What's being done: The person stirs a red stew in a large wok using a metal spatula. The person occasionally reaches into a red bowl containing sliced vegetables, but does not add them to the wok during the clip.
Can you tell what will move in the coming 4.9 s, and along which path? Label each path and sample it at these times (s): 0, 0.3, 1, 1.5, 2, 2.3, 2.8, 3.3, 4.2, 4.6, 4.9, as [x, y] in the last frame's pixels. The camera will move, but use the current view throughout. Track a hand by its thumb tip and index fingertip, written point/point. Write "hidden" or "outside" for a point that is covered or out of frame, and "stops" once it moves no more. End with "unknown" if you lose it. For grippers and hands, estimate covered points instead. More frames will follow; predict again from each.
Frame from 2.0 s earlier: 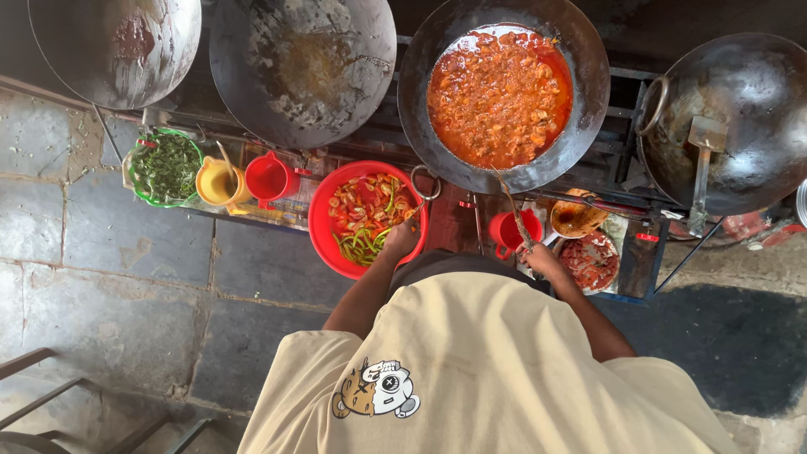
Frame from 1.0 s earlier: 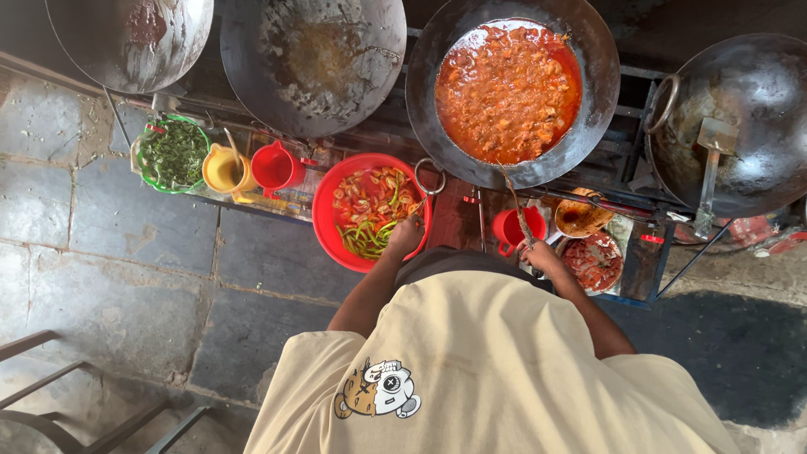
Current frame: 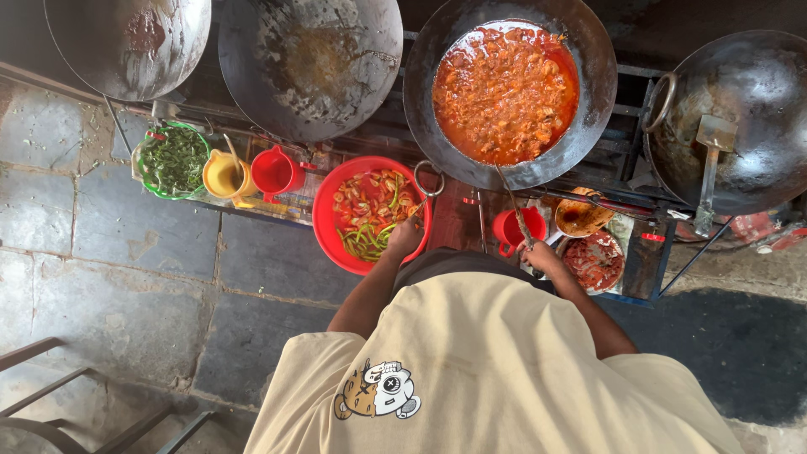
long metal spatula with a worn wooden handle: [516, 209] [515, 209] [516, 206] [521, 212] [516, 206] [517, 204] [522, 202] [583, 175] [527, 124] [532, 130] [534, 92]
right hand: [516, 253]/[509, 248] [519, 253]/[512, 247] [518, 252]/[511, 246] [517, 249]/[512, 242] [516, 244]/[512, 244] [517, 245]/[512, 244] [520, 238]/[514, 238] [630, 201]/[609, 185] [556, 156]/[538, 138] [565, 154]/[552, 142] [552, 133]/[540, 99]

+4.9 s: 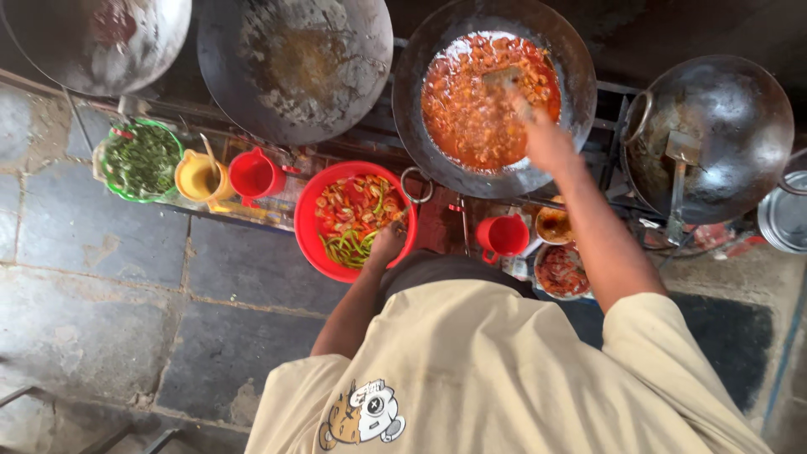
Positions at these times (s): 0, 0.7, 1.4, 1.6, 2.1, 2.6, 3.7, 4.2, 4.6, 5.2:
long metal spatula with a worn wooden handle: [520, 103] [537, 134] [550, 170] [561, 181] [583, 160] [574, 144] [549, 150] [550, 151] [575, 150] [565, 156]
right hand: [536, 144]/[525, 110] [558, 163]/[547, 147] [585, 196]/[576, 180] [601, 207]/[589, 190] [633, 165]/[621, 156] [614, 125]/[594, 123] [556, 147]/[569, 129] [560, 149]/[575, 128] [619, 138]/[604, 135] [598, 159]/[584, 153]

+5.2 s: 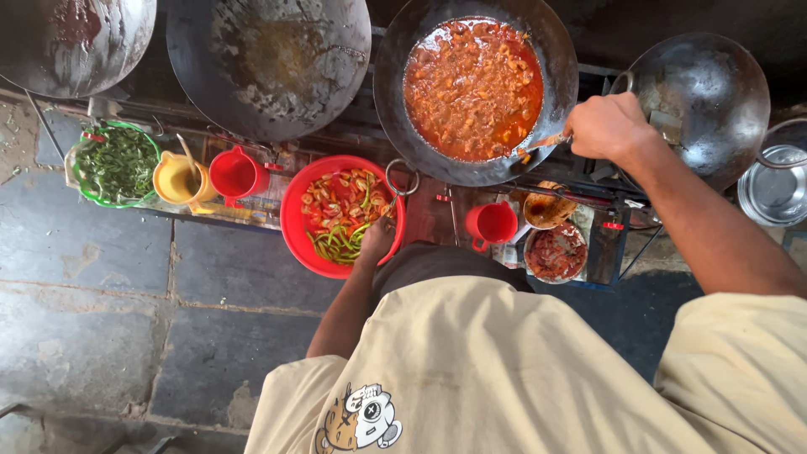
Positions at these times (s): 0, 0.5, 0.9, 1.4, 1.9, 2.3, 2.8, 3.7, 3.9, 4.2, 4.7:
long metal spatula with a worn wooden handle: [550, 140] [544, 139] [542, 142] [533, 121] [570, 125] [591, 110] [552, 157] [534, 100] [535, 103] [548, 104] [528, 120]
right hand: [583, 141]/[569, 137] [576, 140]/[564, 136] [576, 139]/[564, 135] [557, 122]/[551, 117] [593, 170]/[584, 155] [601, 169]/[598, 144] [606, 167]/[584, 156] [527, 77]/[533, 69] [528, 78]/[533, 67] [567, 93]/[561, 91] [547, 103]/[547, 104]

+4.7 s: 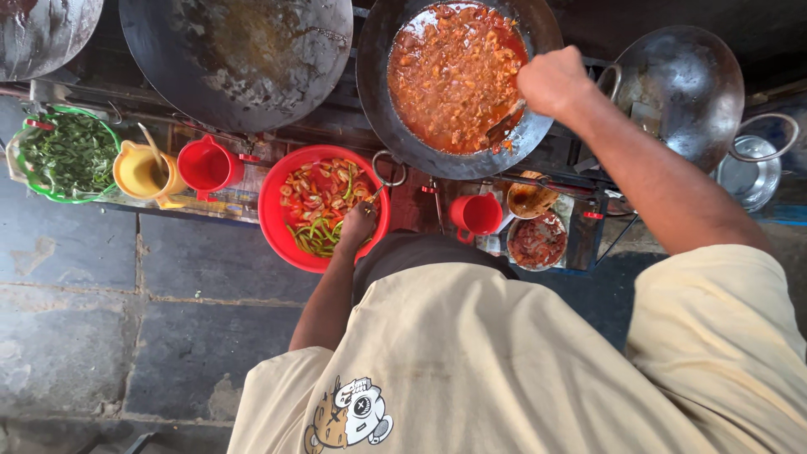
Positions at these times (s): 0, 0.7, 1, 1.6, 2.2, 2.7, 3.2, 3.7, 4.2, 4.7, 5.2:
long metal spatula with a worn wooden handle: [516, 111] [520, 115] [521, 110] [522, 118] [529, 112] [531, 114] [529, 120] [532, 129] [528, 128] [527, 127] [533, 130]
right hand: [536, 94]/[535, 95] [547, 100]/[545, 97] [547, 102]/[536, 101] [556, 109]/[553, 108] [556, 109]/[544, 106] [558, 110]/[548, 108] [557, 116]/[545, 115] [559, 123]/[547, 123] [557, 125]/[545, 124] [552, 127]/[540, 124] [561, 132]/[549, 131]

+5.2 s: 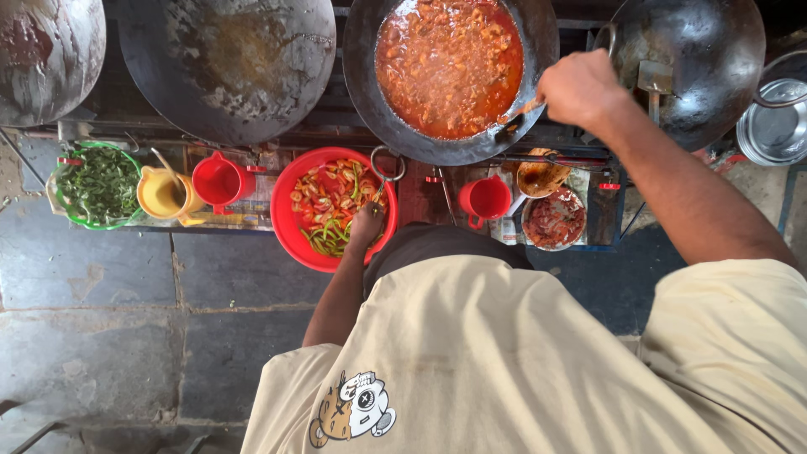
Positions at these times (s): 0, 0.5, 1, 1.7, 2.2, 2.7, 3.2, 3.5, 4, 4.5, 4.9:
long metal spatula with a worn wooden handle: [528, 106] [533, 111] [526, 105] [520, 100] [518, 99] [516, 99] [510, 124] [498, 124] [500, 124] [505, 119] [505, 118]
right hand: [558, 103]/[546, 105] [568, 104]/[553, 103] [560, 102]/[549, 101] [552, 101]/[541, 101] [550, 101]/[539, 100] [542, 105]/[539, 103] [535, 125]/[525, 126] [524, 122]/[512, 121] [528, 116]/[519, 120] [533, 112]/[524, 112] [531, 112]/[522, 112]

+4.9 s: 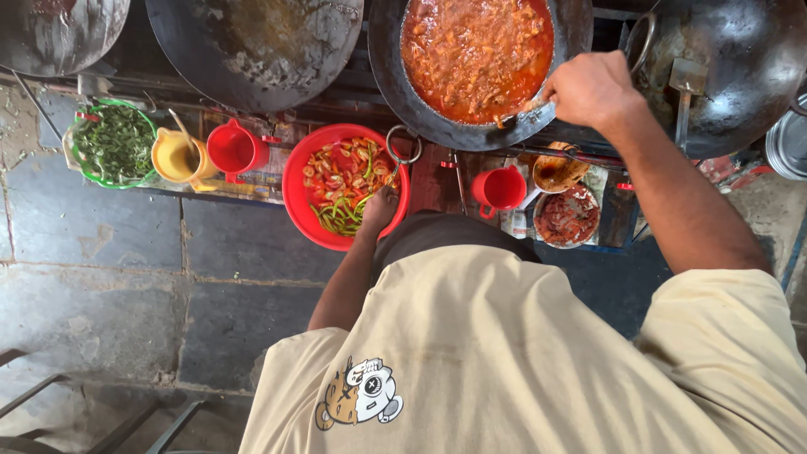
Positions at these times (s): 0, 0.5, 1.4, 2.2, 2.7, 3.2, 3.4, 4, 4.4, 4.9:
long metal spatula with a worn wooden handle: [530, 106] [529, 103] [527, 101] [532, 103] [513, 100] [519, 104] [526, 98] [526, 96] [522, 98] [522, 103]
right hand: [557, 101]/[548, 101] [557, 102]/[546, 97] [557, 96]/[546, 93] [560, 93]/[551, 92] [543, 92]/[527, 93] [541, 98]/[532, 98] [542, 93]/[533, 93] [549, 91]/[539, 91] [545, 91]/[536, 90] [549, 98]/[540, 95]

